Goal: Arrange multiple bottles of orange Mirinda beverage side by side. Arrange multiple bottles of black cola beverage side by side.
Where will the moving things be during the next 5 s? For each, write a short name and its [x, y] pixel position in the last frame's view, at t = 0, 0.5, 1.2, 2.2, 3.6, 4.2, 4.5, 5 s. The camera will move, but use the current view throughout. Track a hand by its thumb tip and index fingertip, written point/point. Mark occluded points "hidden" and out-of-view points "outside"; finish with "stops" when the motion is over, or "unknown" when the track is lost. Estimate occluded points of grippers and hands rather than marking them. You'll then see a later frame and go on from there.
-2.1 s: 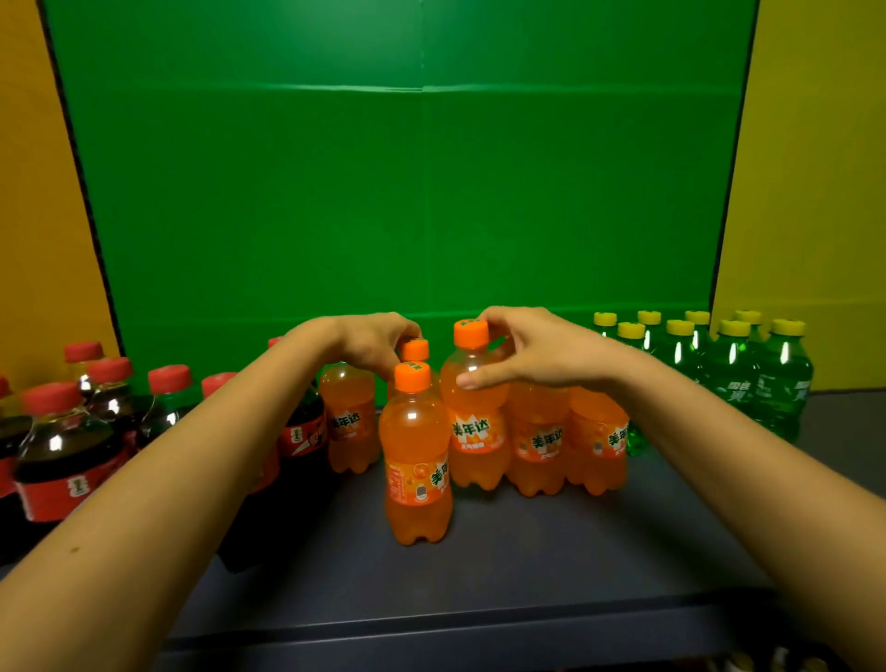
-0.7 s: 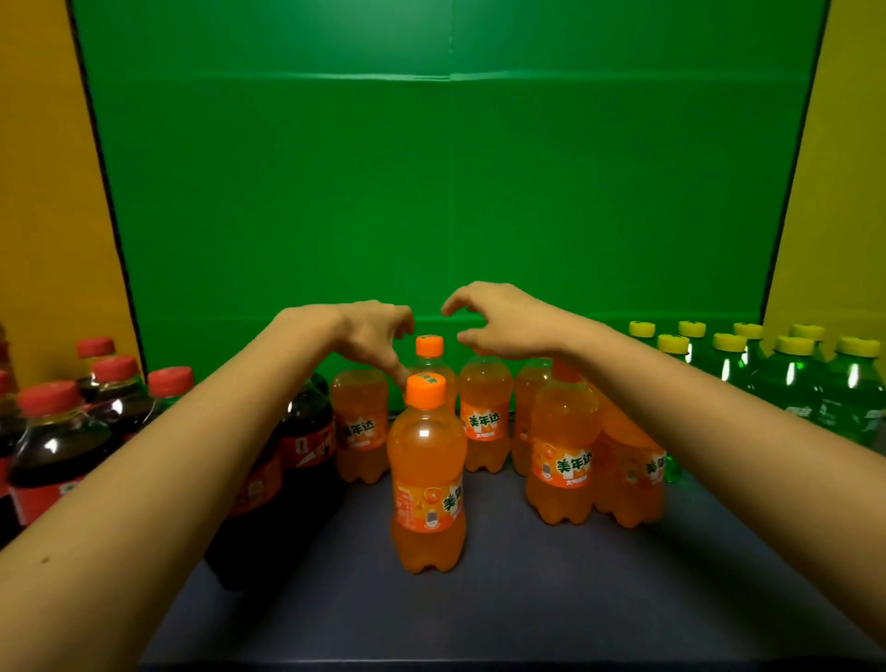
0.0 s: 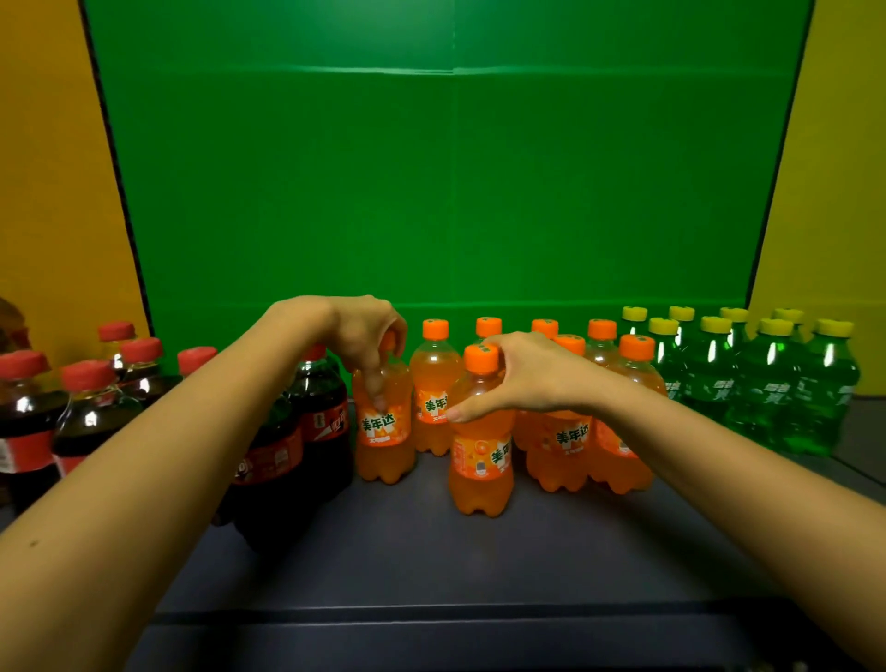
orange Mirinda bottle: [482, 434] [493, 427] [500, 418] stops
orange Mirinda bottle: [383, 413] [429, 422] [437, 415] stops
small cola bottle: [320, 421] [320, 421] [320, 421] [343, 406] [373, 391] [367, 385] stops
small cola bottle: [269, 457] [269, 457] [269, 457] [269, 457] [269, 457] [269, 457] [276, 435] [357, 424]
left hand: [381, 409]/[399, 360] [439, 420]/[436, 359] [432, 403]/[411, 350] [282, 484]/[323, 438] [336, 416]/[274, 383] [182, 512]/[173, 452] [221, 504]/[151, 450] [242, 474]/[154, 433]
right hand: [442, 415]/[476, 386] [477, 416]/[467, 344] [446, 355]/[451, 296] [325, 401]/[368, 367] [347, 426]/[398, 402] [200, 479]/[245, 404] [202, 471]/[259, 405] [309, 455]/[352, 389]

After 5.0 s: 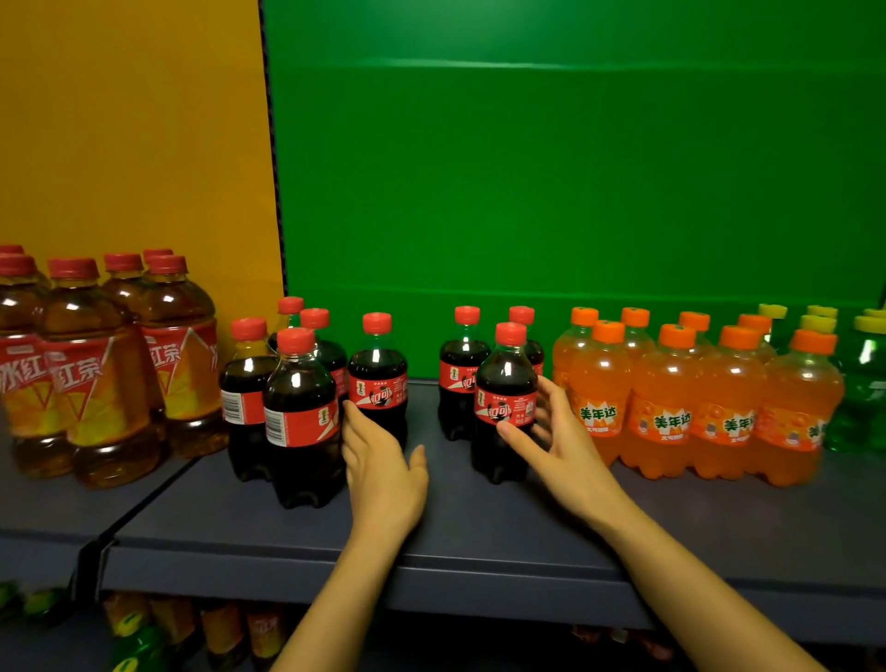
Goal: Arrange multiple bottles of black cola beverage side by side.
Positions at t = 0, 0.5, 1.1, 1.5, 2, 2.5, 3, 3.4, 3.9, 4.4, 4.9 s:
small cola bottle: [505, 403] [512, 400] [531, 398] stops
small cola bottle: [377, 388] [409, 388] [469, 396] stops
small cola bottle: [302, 418] [302, 418] [302, 418] [302, 418] [302, 418] [332, 419] [405, 392] [399, 381] [395, 376] [398, 368] [398, 368]
small cola bottle: [320, 378] [320, 378] [320, 378] [320, 378] [320, 378] [320, 378] [320, 381] [331, 380] [346, 375] stops
left hand: [419, 441]/[342, 398] [432, 422]/[380, 389] [494, 434]/[448, 402] [492, 430]/[446, 386] [279, 439]/[280, 425] [271, 446]/[280, 399] [337, 437]/[287, 387] [338, 414]/[293, 365] [348, 404]/[316, 364] [300, 413]/[299, 381] [276, 427]/[206, 369]
right hand: [495, 426]/[521, 368] [488, 444]/[535, 383] [508, 440]/[553, 378] [518, 435]/[561, 368] [389, 441]/[393, 401] [273, 462]/[325, 404] [365, 421]/[429, 373] [362, 411]/[429, 370] [372, 406]/[427, 351] [349, 390]/[374, 331] [259, 334]/[293, 274]

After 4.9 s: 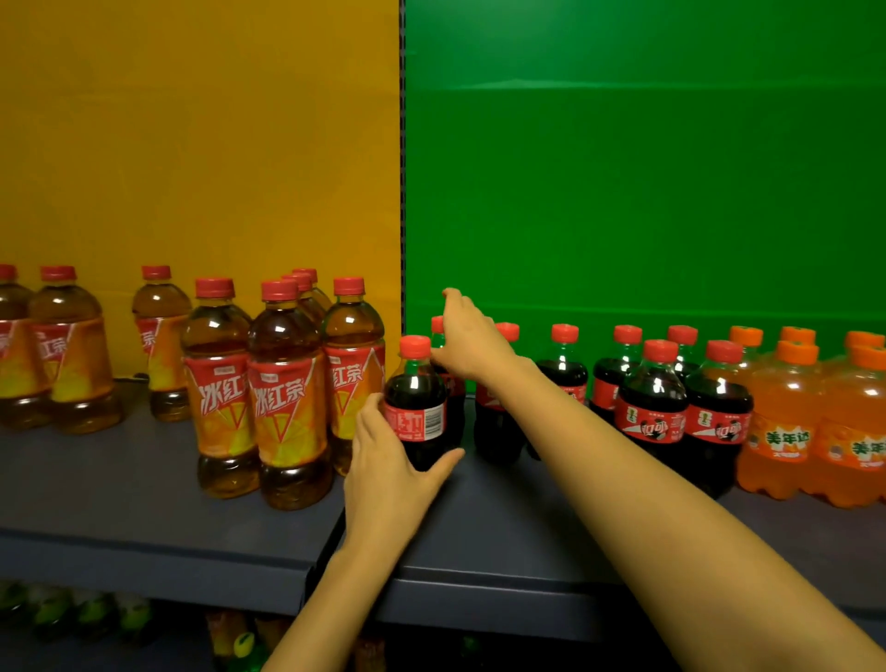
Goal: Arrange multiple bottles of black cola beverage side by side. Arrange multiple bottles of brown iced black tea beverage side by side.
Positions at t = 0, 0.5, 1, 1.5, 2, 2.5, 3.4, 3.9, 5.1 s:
small cola bottle: [415, 416] [413, 419] [433, 421] [485, 425] [499, 417] [504, 413] stops
small cola bottle: [446, 381] [439, 374] [535, 318] [571, 430] [569, 420] stops
left hand: [459, 449]/[383, 389] [462, 446]/[382, 392] [459, 456]/[422, 400] [508, 462]/[474, 403] [517, 451]/[484, 400] [518, 443]/[492, 383] [339, 435]/[242, 368] [253, 422]/[179, 359] [311, 400]/[256, 343]
right hand: [422, 353]/[446, 293] [426, 342]/[433, 310] [511, 309]/[537, 226] [545, 419]/[578, 351] [553, 438]/[605, 381] [557, 436]/[608, 379] [343, 427]/[384, 368] [330, 401]/[381, 352] [326, 391]/[366, 351]

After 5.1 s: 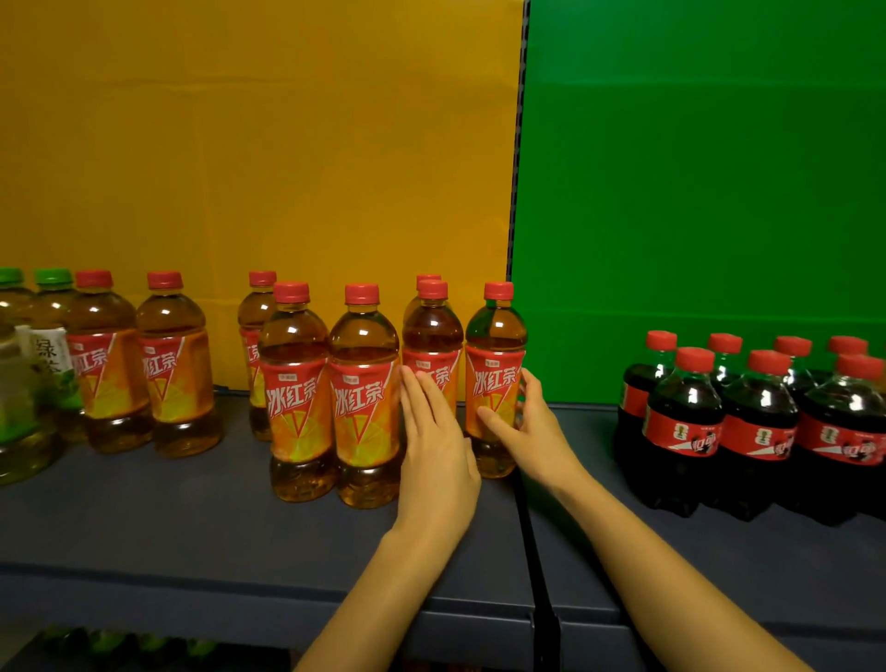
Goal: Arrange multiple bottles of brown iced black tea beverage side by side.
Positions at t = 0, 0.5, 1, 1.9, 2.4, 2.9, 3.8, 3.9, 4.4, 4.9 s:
iced black tea bottle: [428, 358] [428, 358] [426, 355] [503, 123] [492, 409] stops
iced black tea bottle: [365, 396] [365, 396] [370, 402] [381, 403] [405, 404] [430, 405] stops
iced black tea bottle: [298, 392] [298, 392] [298, 392] [298, 392] [298, 392] [298, 392] [298, 392] [335, 389] [379, 381] [389, 375]
iced black tea bottle: [263, 356] [263, 356] [263, 356] [263, 356] [263, 356] [263, 356] [263, 356] [263, 356] [276, 355] [297, 374]
left hand: [468, 420]/[412, 359] [379, 407]/[333, 359] [408, 416]/[343, 360] [407, 424]/[341, 365] [413, 430]/[370, 363] [447, 445]/[399, 373] [262, 421]/[229, 378] [269, 417]/[229, 372] [292, 397]/[270, 373] [307, 424]/[297, 383]
right hand: [472, 408]/[501, 363] [445, 262]/[444, 251] [437, 321]/[426, 302] [509, 40]/[532, 20] [492, 354]/[498, 315] [468, 430]/[506, 367] [279, 428]/[342, 355] [260, 433]/[342, 361] [303, 430]/[367, 402] [326, 423]/[387, 408]

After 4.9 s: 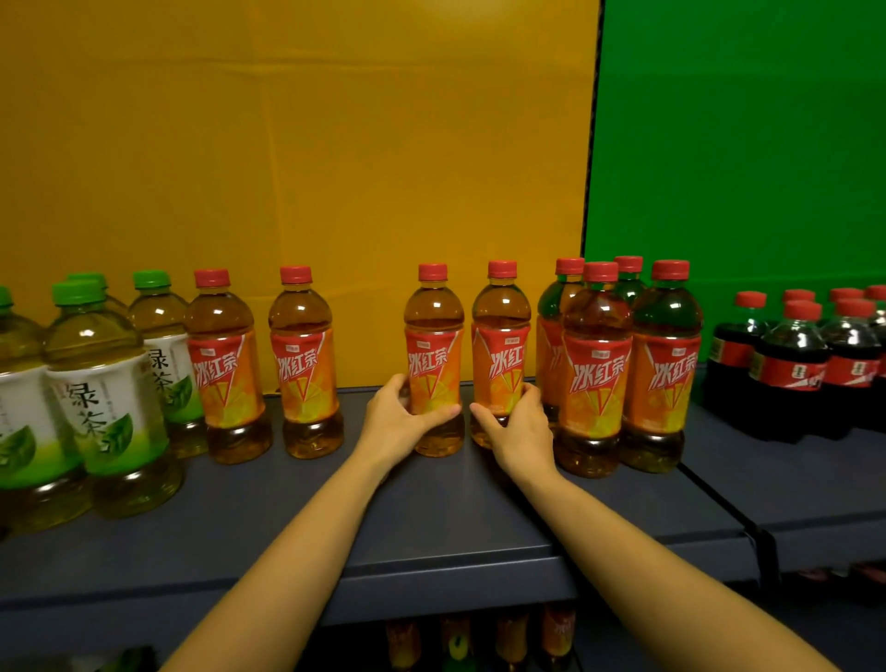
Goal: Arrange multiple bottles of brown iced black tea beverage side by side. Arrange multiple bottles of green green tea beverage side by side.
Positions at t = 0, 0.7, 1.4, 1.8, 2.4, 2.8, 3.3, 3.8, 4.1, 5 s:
iced black tea bottle: [305, 363] [305, 363] [304, 364] [319, 366] [473, 388] [514, 381] stops
iced black tea bottle: [226, 367] [226, 367] [225, 369] [248, 370] [358, 389] [442, 383] stops
green tea bottle: [109, 400] [109, 400] [109, 400] [109, 400] [109, 400] [109, 400] [109, 400] [109, 400] [106, 402] [278, 368]
left hand: [461, 406]/[425, 369] [470, 407]/[437, 366] [274, 402]/[187, 374] [279, 403]/[218, 382] [390, 438]/[350, 392] [477, 431]/[424, 378] [483, 429]/[431, 376] [171, 434]/[163, 422] [71, 483]/[50, 440] [207, 409]/[137, 377]
right hand: [472, 403]/[516, 384] [485, 405]/[530, 361] [279, 404]/[335, 354] [279, 411]/[341, 371] [426, 442]/[488, 383] [472, 434]/[540, 387] [475, 435]/[540, 378] [315, 449]/[330, 378] [108, 457]/[157, 390] [249, 401]/[288, 359]

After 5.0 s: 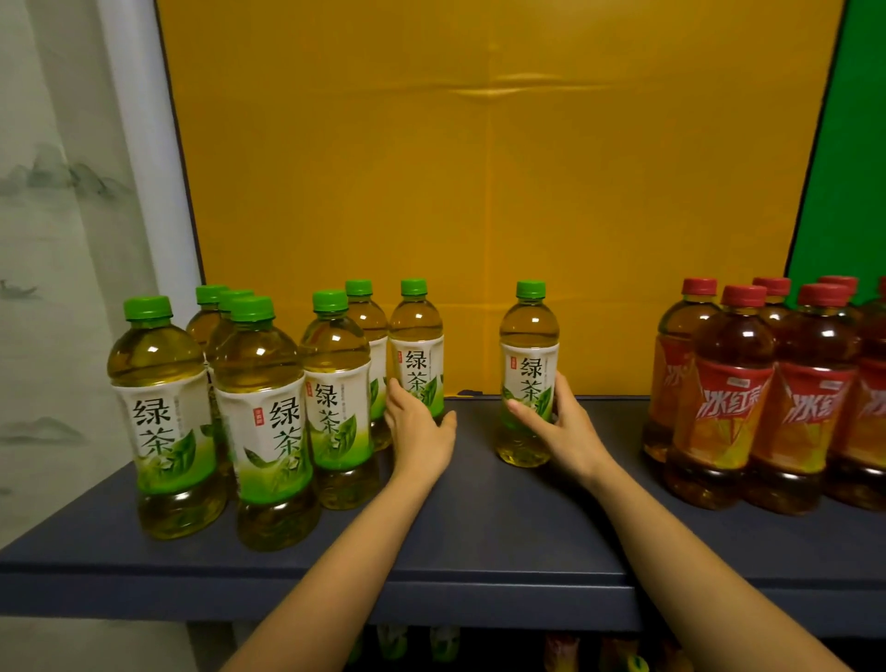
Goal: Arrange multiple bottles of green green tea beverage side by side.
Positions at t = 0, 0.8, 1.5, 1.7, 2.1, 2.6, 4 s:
green tea bottle: [415, 362] [480, 371] stops
green tea bottle: [339, 400] [339, 400] [339, 400] [338, 398] [465, 383] [565, 398] [556, 396]
green tea bottle: [365, 364] [365, 364] [365, 364] [365, 364] [365, 364] [361, 365] [488, 395]
left hand: [451, 409]/[386, 375] [510, 417]/[457, 381] [360, 472]/[359, 454] [368, 500]/[368, 491] [386, 477]/[375, 457] [392, 393]/[338, 378] [505, 420]/[468, 389]
right hand: [506, 405]/[525, 366] [518, 395]/[542, 360] [349, 439]/[369, 383] [309, 427]/[339, 388] [442, 398]/[453, 368] [552, 415]/[555, 376] [545, 408]/[559, 379]

